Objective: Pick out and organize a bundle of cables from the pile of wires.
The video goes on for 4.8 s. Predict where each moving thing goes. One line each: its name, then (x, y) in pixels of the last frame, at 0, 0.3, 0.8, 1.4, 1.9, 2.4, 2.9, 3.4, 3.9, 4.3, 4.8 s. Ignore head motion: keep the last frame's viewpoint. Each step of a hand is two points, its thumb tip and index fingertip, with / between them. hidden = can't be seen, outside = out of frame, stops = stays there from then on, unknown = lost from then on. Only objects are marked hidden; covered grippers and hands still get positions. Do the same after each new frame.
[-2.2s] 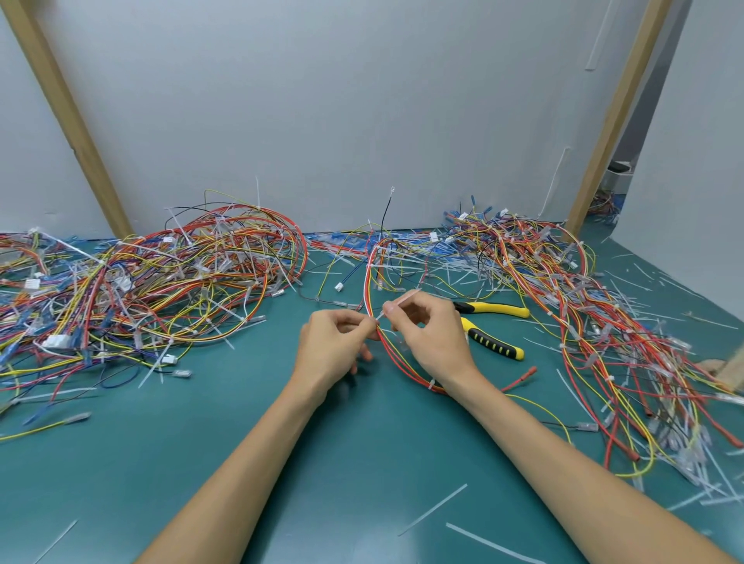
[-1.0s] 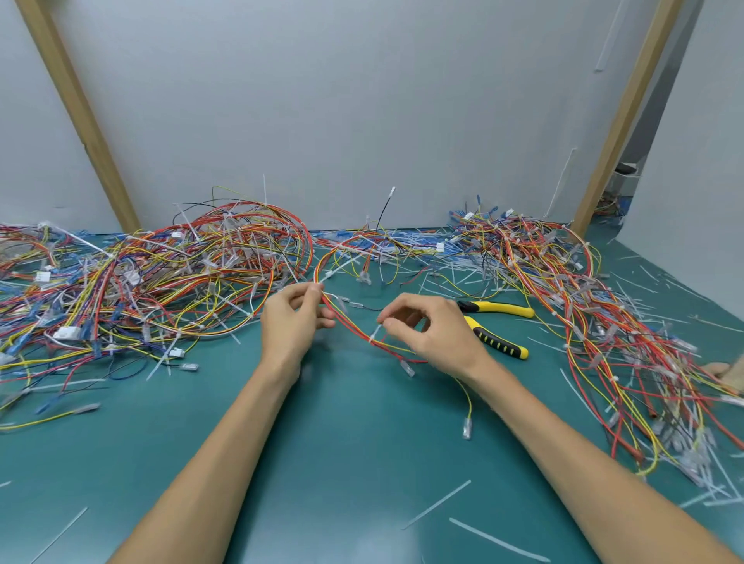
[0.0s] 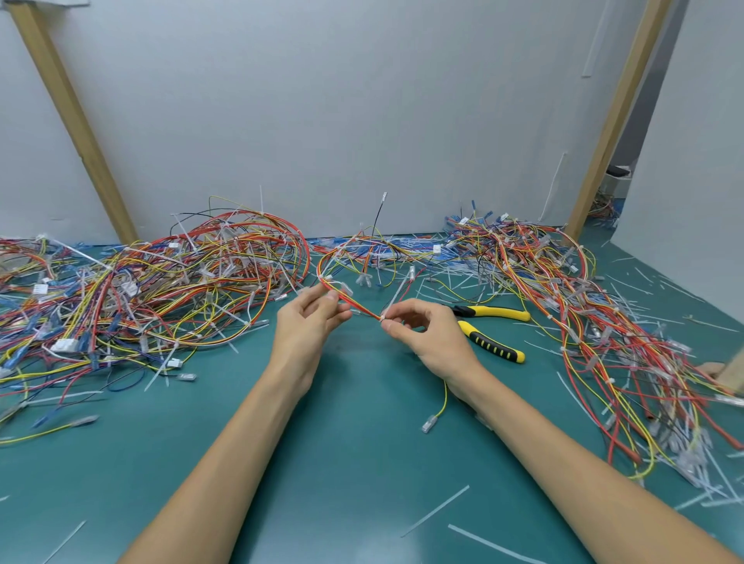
red, yellow and white cable bundle: (320, 274) (318, 278) (321, 277) (331, 272) (327, 272) (317, 272) (317, 270) (450, 359) (446, 348) (428, 348) (430, 347)
left hand: (335, 294)/(336, 287) (375, 317)/(381, 315) (381, 328)/(385, 328) (373, 336)/(377, 329) (371, 340)/(377, 332) (366, 310)/(366, 298) (353, 294)/(347, 287) (430, 448)/(469, 455) (397, 381)/(412, 383) (329, 288)/(317, 269) (324, 280)/(335, 288)
right hand: (382, 324)/(382, 321) (384, 320)/(384, 318) (385, 319)/(390, 328) (380, 324)/(398, 345) (378, 325)/(393, 350) (429, 274)/(414, 306) (455, 287)/(438, 302) (434, 276)/(403, 299) (414, 300)/(409, 270) (411, 309)/(409, 265) (419, 319)/(413, 276)

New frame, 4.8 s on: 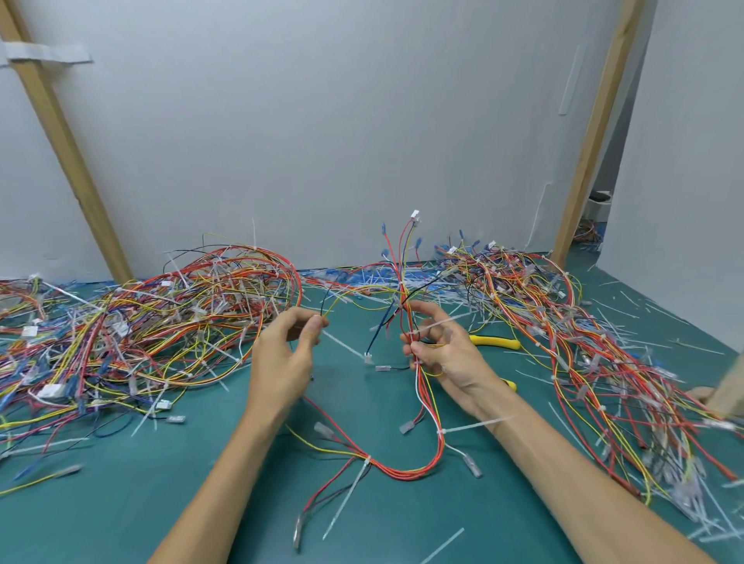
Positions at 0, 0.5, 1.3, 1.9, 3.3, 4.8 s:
red, yellow and white cable bundle: (421, 381) (422, 379) (423, 385) (396, 391) (405, 411) (390, 418)
left hand: (315, 316)/(325, 324) (302, 308)/(319, 323) (353, 318)/(352, 311) (337, 326)/(340, 315) (362, 334)/(371, 321) (371, 346)/(379, 329)
right hand: (410, 351)/(402, 310) (414, 352)/(403, 309) (433, 347)/(385, 304) (376, 346)/(369, 337) (375, 341)/(368, 356) (382, 339)/(378, 338)

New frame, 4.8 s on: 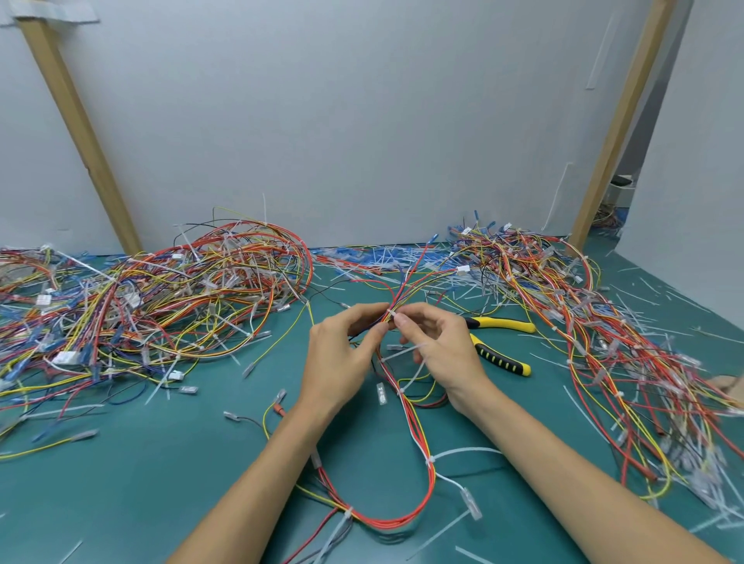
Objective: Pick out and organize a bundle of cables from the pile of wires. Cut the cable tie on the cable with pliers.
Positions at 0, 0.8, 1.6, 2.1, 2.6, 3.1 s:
red, yellow and white cable bundle: (402, 395) (371, 397) (366, 397) (365, 400) (373, 405) (378, 409)
yellow and black pliers: (482, 335) (482, 335) (466, 331) (492, 311) (443, 332) (432, 341)
left hand: (385, 323)/(393, 306) (364, 314)/(378, 296) (360, 312)/(376, 308) (358, 313)/(372, 312) (372, 314)/(382, 318) (381, 318)/(388, 333)
right hand: (396, 317)/(392, 316) (411, 303)/(402, 300) (455, 329)/(472, 314) (480, 297)/(484, 304) (424, 330)/(435, 316) (419, 343)/(430, 318)

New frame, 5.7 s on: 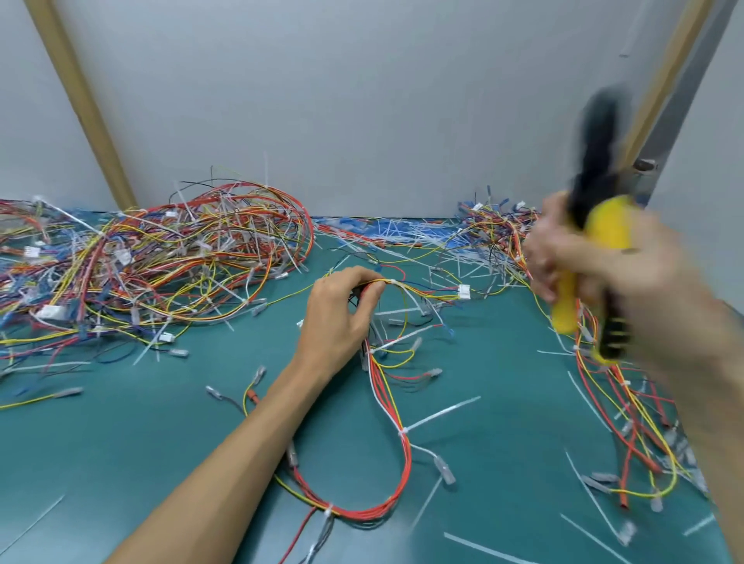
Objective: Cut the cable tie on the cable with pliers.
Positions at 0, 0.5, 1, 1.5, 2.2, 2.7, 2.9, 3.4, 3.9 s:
red, yellow and white cable bundle: (377, 374) (384, 379) (387, 384) (385, 386) (384, 387) (386, 387) (387, 386) (404, 377) (406, 387)
yellow and black pliers: (595, 227) (459, 312) (451, 315) (451, 324) (453, 328) (469, 297) (456, 314) (482, 306) (484, 312)
left hand: (381, 283)/(383, 286) (384, 291)/(387, 302) (390, 293)/(393, 304) (391, 299)/(392, 308) (394, 301)/(394, 311) (409, 303)/(409, 304) (416, 305)/(414, 301) (337, 282)/(344, 264) (356, 297)/(363, 268)
right hand: (526, 213)/(538, 233) (456, 324)/(475, 311) (450, 323)/(465, 314) (450, 331)/(465, 337) (453, 338)/(466, 344) (440, 298)/(444, 295) (426, 320)/(444, 320) (444, 311)/(459, 313) (447, 315)/(472, 320)

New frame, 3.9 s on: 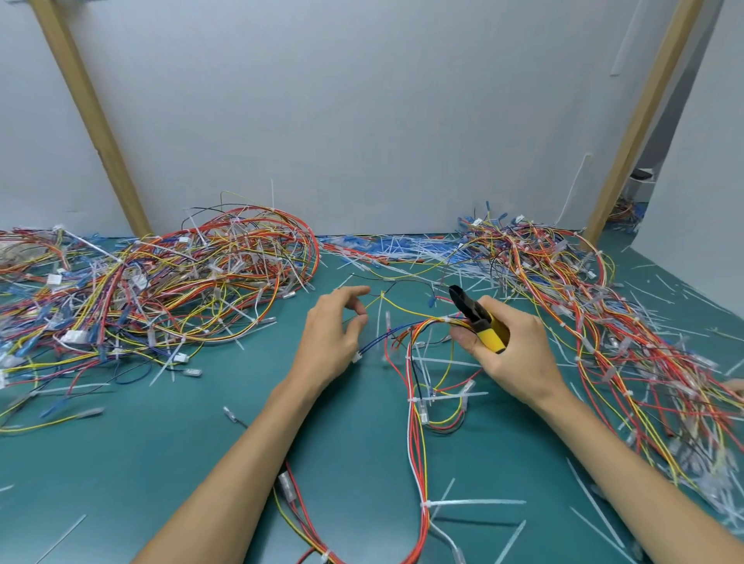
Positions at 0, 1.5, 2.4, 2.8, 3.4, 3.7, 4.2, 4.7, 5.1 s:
red, yellow and white cable bundle: (412, 401) (440, 375) (426, 379) (427, 378) (439, 376) (434, 371) (426, 376) (413, 374) (410, 376)
yellow and black pliers: (485, 327) (505, 317) (371, 266) (383, 268) (393, 265) (396, 262) (380, 276) (346, 276) (369, 283)
left hand: (361, 314)/(367, 286) (378, 306)/(380, 319) (340, 274)/(342, 273) (321, 275)/(322, 278) (279, 260)/(277, 269) (242, 266)/(251, 245) (345, 281)/(343, 284) (303, 270)/(310, 274) (240, 266)/(242, 269)
right hand: (448, 330)/(473, 334) (484, 316)/(508, 329) (345, 275)/(364, 280) (362, 273)/(363, 282) (372, 268)/(376, 274) (376, 267)/(385, 277) (358, 283)/(365, 288) (328, 283)/(332, 278) (353, 292)/(358, 293)

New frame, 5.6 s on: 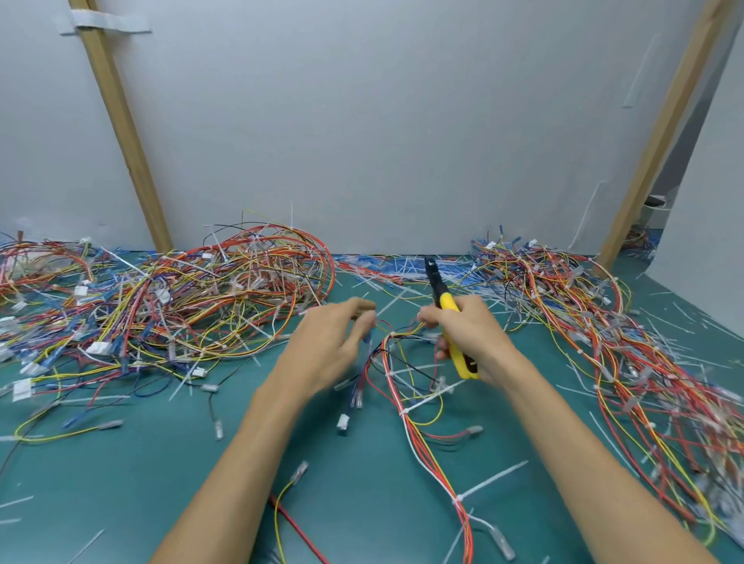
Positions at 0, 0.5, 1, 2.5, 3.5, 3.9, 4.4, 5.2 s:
red, yellow and white cable bundle: (406, 416) (401, 396) (436, 385) (446, 388) (464, 419) (464, 421) (457, 427) (456, 406)
yellow and black pliers: (448, 308) (435, 323) (429, 298) (463, 321) (427, 336) (425, 338) (424, 349) (535, 325)
left hand: (369, 316)/(374, 309) (379, 306)/(383, 310) (376, 304)/(372, 312) (347, 305)/(351, 307) (371, 325)/(376, 322) (372, 323)/(374, 322) (375, 331)/(377, 329) (359, 326)/(358, 301)
right hand: (421, 313)/(422, 321) (398, 310)/(394, 317) (396, 297)/(425, 318) (440, 322)/(438, 318) (422, 355)/(450, 332) (420, 352)/(444, 335) (418, 357)/(447, 365) (511, 316)/(496, 330)

